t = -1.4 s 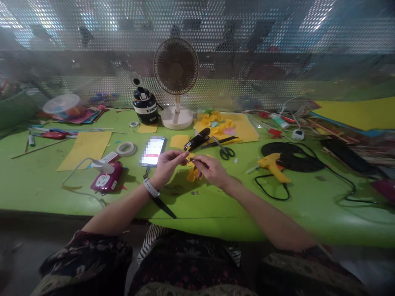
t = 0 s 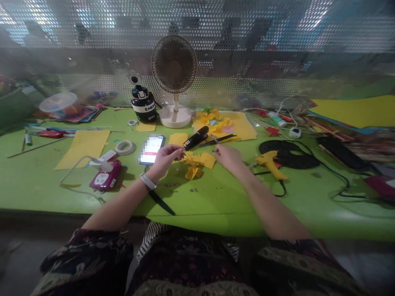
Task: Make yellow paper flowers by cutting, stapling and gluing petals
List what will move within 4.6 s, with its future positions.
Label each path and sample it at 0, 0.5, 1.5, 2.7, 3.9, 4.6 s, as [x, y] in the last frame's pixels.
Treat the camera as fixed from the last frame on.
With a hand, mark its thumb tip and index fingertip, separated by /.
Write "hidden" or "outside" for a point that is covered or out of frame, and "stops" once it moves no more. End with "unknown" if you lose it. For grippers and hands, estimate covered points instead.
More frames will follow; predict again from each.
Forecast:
yellow hot glue gun: [269, 160] [269, 160] [270, 160] [272, 152] [217, 142] [215, 149]
folded yellow paper petal: [193, 172] [193, 172] [193, 172] [192, 168] [192, 161] [195, 160]
left hand: [183, 150]/[183, 151] [184, 157]/[184, 157] [194, 172]/[187, 173] [192, 172]/[191, 164] [191, 165]/[192, 166] [196, 167]/[195, 165]
right hand: [214, 153]/[215, 154] [216, 149]/[217, 150] [269, 165]/[274, 159] [270, 161]/[279, 148] [205, 154]/[214, 148] [206, 159]/[210, 155]

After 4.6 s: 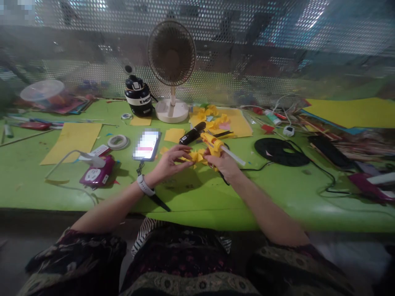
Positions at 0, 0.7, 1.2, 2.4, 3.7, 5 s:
yellow hot glue gun: [213, 146] [204, 159] stops
folded yellow paper petal: [192, 156] [183, 143] stops
left hand: [193, 164]/[191, 161] [184, 150]/[180, 150] stops
right hand: [202, 155]/[206, 151] [195, 168]/[199, 168] [195, 166]/[201, 168] [196, 166]/[202, 167] [196, 166]/[200, 168] [196, 165]/[197, 167]

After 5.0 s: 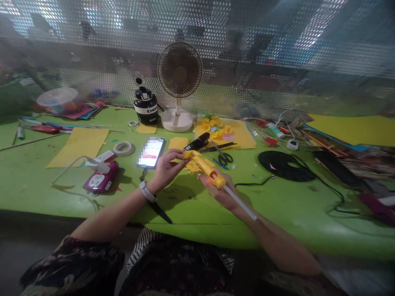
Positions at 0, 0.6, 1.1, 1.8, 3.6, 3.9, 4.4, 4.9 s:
yellow hot glue gun: [208, 169] [212, 169] [213, 165] [247, 174] [264, 167] stops
folded yellow paper petal: [188, 155] [189, 154] [187, 152] [186, 152] [182, 146] [180, 141] [180, 143] [185, 147]
left hand: [188, 162]/[185, 162] [189, 158]/[185, 160] [186, 155]/[184, 157] [185, 156]/[184, 156] [183, 151]/[181, 152] [179, 145]/[177, 147] [178, 147]/[177, 150] [182, 150]/[180, 153]
right hand: [199, 176]/[200, 178] [202, 174]/[204, 175] [205, 171]/[214, 171] [248, 180]/[250, 175] [208, 247]/[189, 240] [191, 161]/[190, 160] [189, 163]/[188, 163] [191, 156]/[192, 157]

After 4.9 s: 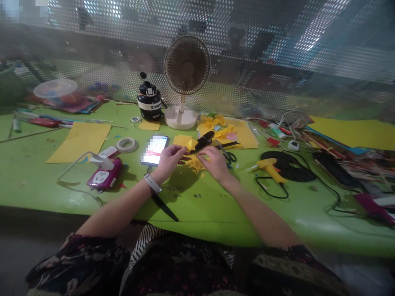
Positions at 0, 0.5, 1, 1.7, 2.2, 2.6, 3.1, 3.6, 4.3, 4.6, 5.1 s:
folded yellow paper petal: [191, 146] [193, 147] [195, 149] [194, 150] [195, 148] [196, 149] [195, 149] [195, 152] stops
left hand: [188, 148]/[186, 151] [188, 150]/[186, 153] [192, 152]/[186, 154] [194, 155]/[186, 153] [194, 155]/[187, 152] [195, 157]/[187, 153] [193, 154]/[189, 155] [193, 160]/[191, 159] stops

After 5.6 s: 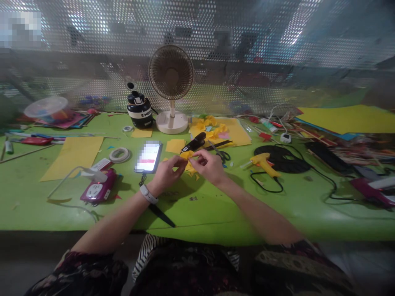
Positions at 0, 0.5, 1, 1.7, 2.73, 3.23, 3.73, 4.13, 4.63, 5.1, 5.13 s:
folded yellow paper petal: [187, 155] [187, 152] [190, 152] [189, 154] [234, 125] [233, 130] [233, 134] stops
left hand: [186, 165]/[185, 163] [181, 161]/[182, 159] [179, 161]/[186, 156] [182, 158]/[180, 152] [182, 160]/[181, 153] [184, 165]/[185, 155] [185, 166]/[186, 157] [180, 158]/[180, 150] [165, 144]/[162, 138] [167, 145]/[164, 139] [167, 146]/[164, 140]
right hand: [189, 159]/[192, 159] [195, 158]/[192, 155] [196, 154]/[195, 154] [193, 156]/[193, 158] [237, 129]/[235, 130] unknown

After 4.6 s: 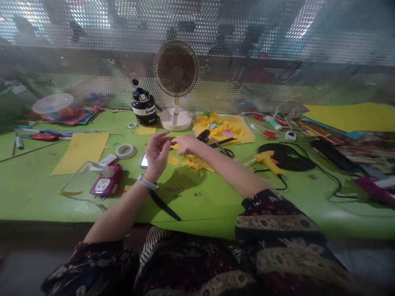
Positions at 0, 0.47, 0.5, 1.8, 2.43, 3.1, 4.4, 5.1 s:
small yellow paper square: [175, 146] [177, 144] [177, 144] [198, 160] [196, 162] [197, 162] [199, 164] [202, 164]
left hand: [171, 140]/[167, 134] [172, 142]/[170, 136] [172, 142]/[170, 136] [185, 150]/[198, 158] [197, 165]/[200, 166] [196, 164]/[199, 166] [198, 166]/[199, 165] [199, 168]/[199, 170]
right hand: [180, 152]/[178, 147] [178, 143]/[178, 144] [179, 142]/[178, 143] [200, 162]/[201, 164] [200, 164]/[204, 159] [201, 163]/[202, 162] [203, 161]/[208, 163] [197, 169]/[198, 170]

